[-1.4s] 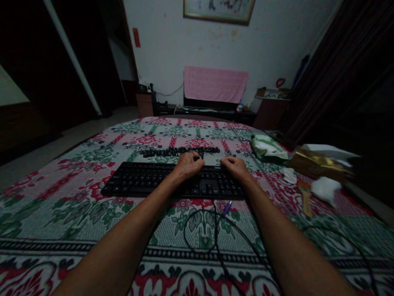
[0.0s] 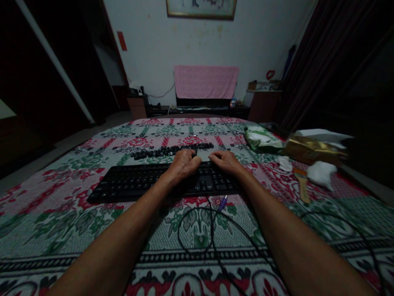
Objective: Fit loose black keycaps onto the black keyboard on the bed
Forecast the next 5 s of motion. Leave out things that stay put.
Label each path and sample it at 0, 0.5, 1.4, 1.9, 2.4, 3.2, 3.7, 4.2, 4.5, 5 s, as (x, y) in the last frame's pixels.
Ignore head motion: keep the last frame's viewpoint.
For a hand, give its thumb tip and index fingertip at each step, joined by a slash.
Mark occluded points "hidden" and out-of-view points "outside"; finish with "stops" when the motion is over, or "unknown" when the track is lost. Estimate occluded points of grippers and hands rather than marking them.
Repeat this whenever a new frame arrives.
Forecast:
black-handled wire keycap puller: (194, 154) (189, 157) (187, 145) (179, 149) (180, 151) (180, 151) (180, 152) (180, 152) (179, 154) (178, 148)
black keycap: hidden (191, 164) (197, 155) (206, 153) (202, 151) (200, 150) (201, 149) hidden hidden hidden
left hand: (197, 159)/(198, 164) (190, 153)/(192, 157) (194, 147)/(195, 148) (185, 150)/(187, 151) (184, 152)/(186, 152) (183, 153)/(186, 153) (184, 154)/(187, 153) (184, 155)/(186, 154) (182, 156)/(184, 155) (183, 152)/(185, 153)
right hand: (210, 157)/(210, 162) (201, 160)/(201, 168) (197, 157)/(198, 156) (207, 154)/(206, 154) (203, 151)/(201, 151) (201, 148)/(200, 150) (202, 146)/(202, 152) (218, 148)/(217, 153) (213, 149)/(211, 152) (208, 150)/(205, 152)

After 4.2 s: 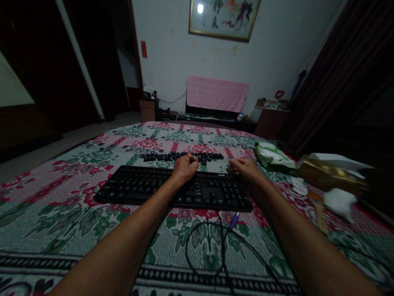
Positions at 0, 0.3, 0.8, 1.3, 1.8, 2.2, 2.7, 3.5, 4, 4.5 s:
black-handled wire keycap puller: (191, 160) (190, 161) (191, 155) (199, 162) (203, 164) (206, 164) (209, 166) (199, 164) (200, 159) (190, 152)
black keycap: hidden hidden hidden hidden hidden hidden hidden (200, 173) (200, 165) (208, 163)
left hand: (195, 164)/(197, 162) (193, 164)/(195, 163) (196, 161)/(197, 161) (201, 170)/(202, 173) (205, 170)/(204, 174) (209, 169)/(206, 174) (210, 171)/(208, 175) (202, 162)/(202, 164) (199, 156)/(201, 157) (198, 154)/(199, 154)
right hand: (230, 161)/(228, 165) (225, 161)/(222, 163) (219, 161)/(216, 162) (219, 161)/(216, 163) (218, 161)/(215, 163) (212, 168)/(211, 175) (213, 168)/(212, 175) (212, 169)/(211, 175) (202, 169)/(201, 171) (209, 167)/(206, 163)

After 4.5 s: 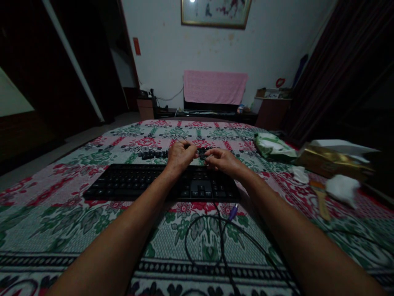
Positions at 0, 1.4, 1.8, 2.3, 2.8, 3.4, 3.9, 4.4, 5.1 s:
black-handled wire keycap puller: (187, 146) (187, 151) (184, 150) (185, 151) (186, 152) (191, 153) (198, 156) (203, 160) (207, 160)
black keycap: (206, 156) (213, 153) (213, 152) (213, 152) hidden hidden hidden hidden hidden
left hand: (194, 148)/(196, 148) (192, 154)/(194, 154) (189, 152)/(191, 153) (190, 153)/(192, 154) (192, 154)/(194, 155) (198, 157)/(199, 159) (203, 162)/(204, 163) (206, 163)/(206, 167) (209, 164)/(209, 167)
right hand: (206, 160)/(203, 157) (215, 153)/(215, 156) stops

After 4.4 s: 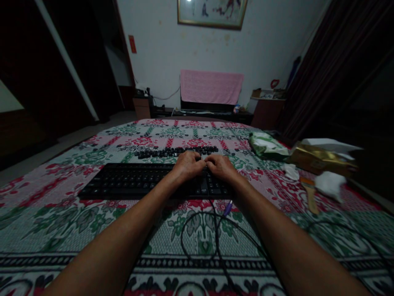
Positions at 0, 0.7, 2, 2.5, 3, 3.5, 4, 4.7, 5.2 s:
black-handled wire keycap puller: (199, 159) (202, 159) hidden (203, 155) (196, 155) (195, 150) (188, 141) (190, 146) (193, 147)
black keycap: hidden hidden hidden hidden (196, 163) (198, 159) (215, 151) (217, 155) (214, 151)
left hand: (202, 162)/(202, 166) (204, 163)/(205, 166) (210, 164)/(209, 165) (205, 161)/(203, 165) (196, 154)/(197, 156) (195, 148)/(197, 151) (194, 143)/(196, 142) (194, 149)/(196, 149) (197, 150)/(198, 152)

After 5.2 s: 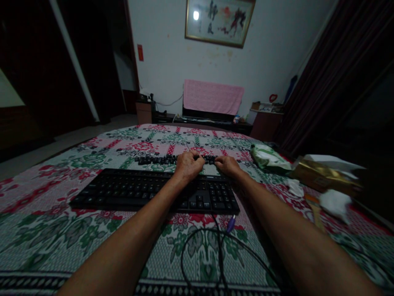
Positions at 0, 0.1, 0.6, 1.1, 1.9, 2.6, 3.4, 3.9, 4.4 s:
black-handled wire keycap puller: (196, 156) (196, 157) (197, 158) (203, 165) (212, 168) (209, 172) (208, 173) (198, 168) (201, 171)
left hand: (201, 160)/(202, 162) (201, 160)/(202, 163) (201, 161)/(202, 163) (208, 168)/(209, 170) (206, 178)/(215, 159) (213, 176)/(218, 168) (212, 177)/(214, 176) (206, 170)/(206, 173) (207, 173)/(207, 176)
right hand: (216, 163)/(214, 162) (217, 163)/(214, 161) (218, 162)/(216, 159) (223, 167)/(219, 173) (209, 173)/(207, 169) (214, 171)/(211, 171) (226, 178)/(223, 177) (228, 176)/(223, 176) (225, 176)/(220, 176)

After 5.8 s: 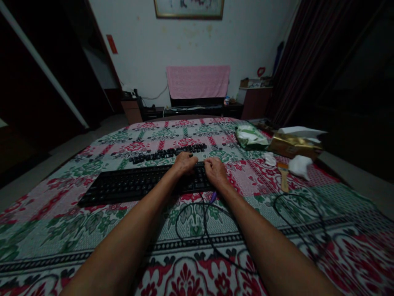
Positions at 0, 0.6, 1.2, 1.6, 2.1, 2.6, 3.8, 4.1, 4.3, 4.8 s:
black-handled wire keycap puller: (191, 155) (189, 157) (185, 153) (185, 152) (184, 152) (180, 152) (186, 152) (188, 154) (188, 154) (193, 156)
black keycap: hidden hidden hidden (194, 164) (200, 162) (210, 153) (208, 147) hidden hidden hidden
left hand: (196, 161)/(195, 161) (193, 161)/(193, 164) (190, 155)/(191, 157) (190, 155)/(192, 158) (190, 153)/(193, 155) (185, 152)/(187, 155) (192, 151)/(194, 154) (194, 154)/(195, 157) (194, 157)/(195, 158) (197, 160)/(197, 162)
right hand: (208, 162)/(204, 163) (202, 162)/(197, 164) (203, 163)/(197, 163) (196, 166)/(194, 165) (200, 162)/(202, 160) (211, 153)/(209, 154) (208, 150)/(206, 147) (210, 149)/(208, 145) (207, 154)/(204, 152) (203, 160)/(198, 158)

